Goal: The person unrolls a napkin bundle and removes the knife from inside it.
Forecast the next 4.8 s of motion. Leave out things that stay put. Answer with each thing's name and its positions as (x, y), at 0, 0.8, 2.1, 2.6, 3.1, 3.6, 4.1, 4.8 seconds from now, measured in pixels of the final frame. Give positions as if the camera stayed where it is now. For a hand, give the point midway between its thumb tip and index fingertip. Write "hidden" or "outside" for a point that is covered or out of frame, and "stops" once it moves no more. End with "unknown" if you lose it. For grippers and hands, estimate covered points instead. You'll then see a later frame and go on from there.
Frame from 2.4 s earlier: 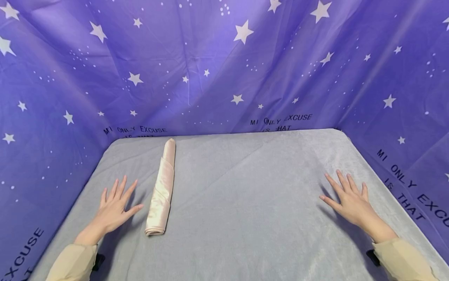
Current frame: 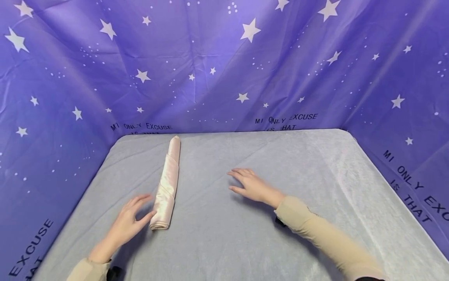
left hand: (155, 206) (163, 213) (167, 219) (168, 222) (168, 222) (166, 221) (162, 219) (162, 220)
right hand: (231, 181) (193, 184) (172, 184) stops

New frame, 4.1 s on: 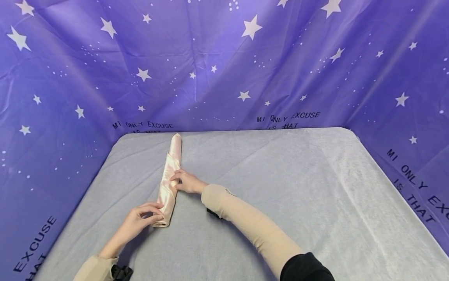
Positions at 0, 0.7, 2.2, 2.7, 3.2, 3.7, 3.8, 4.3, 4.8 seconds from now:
pink satin napkin: (168, 184) (169, 184) (169, 184) (168, 185) (166, 187) (164, 190) (164, 190) stops
left hand: (163, 218) (163, 218) (169, 218) (154, 209) (142, 206) (131, 205) (129, 206) (120, 206) (115, 207)

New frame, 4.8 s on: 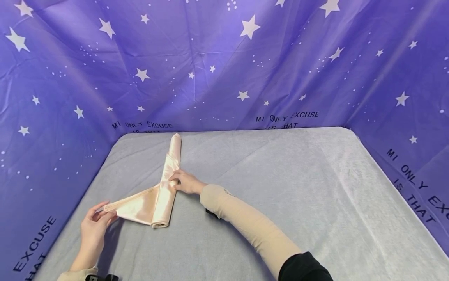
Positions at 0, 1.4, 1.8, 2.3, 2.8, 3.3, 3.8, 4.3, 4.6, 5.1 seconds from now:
left hand: (114, 207) (112, 213) (125, 207) (145, 216) (151, 224) stops
right hand: (173, 185) (173, 185) (173, 185) (172, 185) (173, 184) (173, 185) (173, 185) (163, 188) (160, 193) (158, 197)

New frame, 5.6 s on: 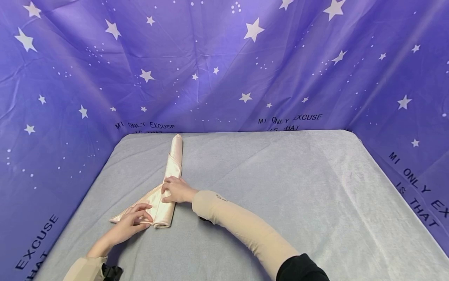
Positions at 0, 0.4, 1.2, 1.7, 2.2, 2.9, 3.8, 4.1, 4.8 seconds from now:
pink satin napkin: (161, 194) (162, 194) (161, 194) (165, 194) (167, 193) (171, 193) stops
right hand: (164, 199) (165, 199) (166, 199) (172, 195) (180, 194) (189, 195) (190, 195) (182, 191) (175, 193)

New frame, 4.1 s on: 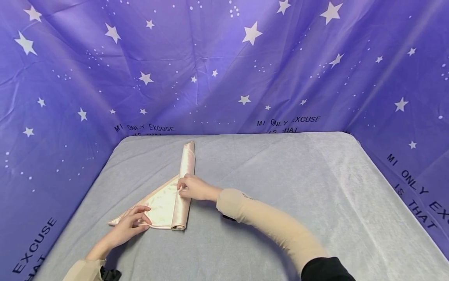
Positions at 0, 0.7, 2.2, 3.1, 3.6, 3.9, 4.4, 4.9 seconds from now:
pink satin napkin: (170, 196) (170, 196) (172, 196) (177, 195) (179, 195) stops
right hand: (181, 193) (174, 195) (182, 200) (195, 196) (201, 196) (207, 196) (209, 196) (206, 192)

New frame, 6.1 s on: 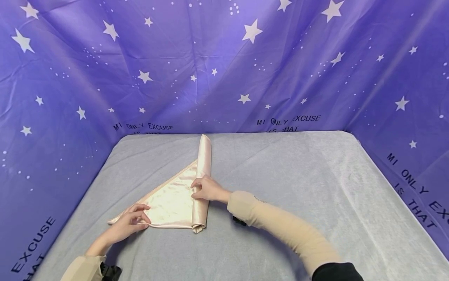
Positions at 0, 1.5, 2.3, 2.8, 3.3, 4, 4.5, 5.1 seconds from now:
right hand: (194, 194) (198, 195) (206, 192) (214, 191) (221, 191) (221, 189) (213, 190) (207, 192)

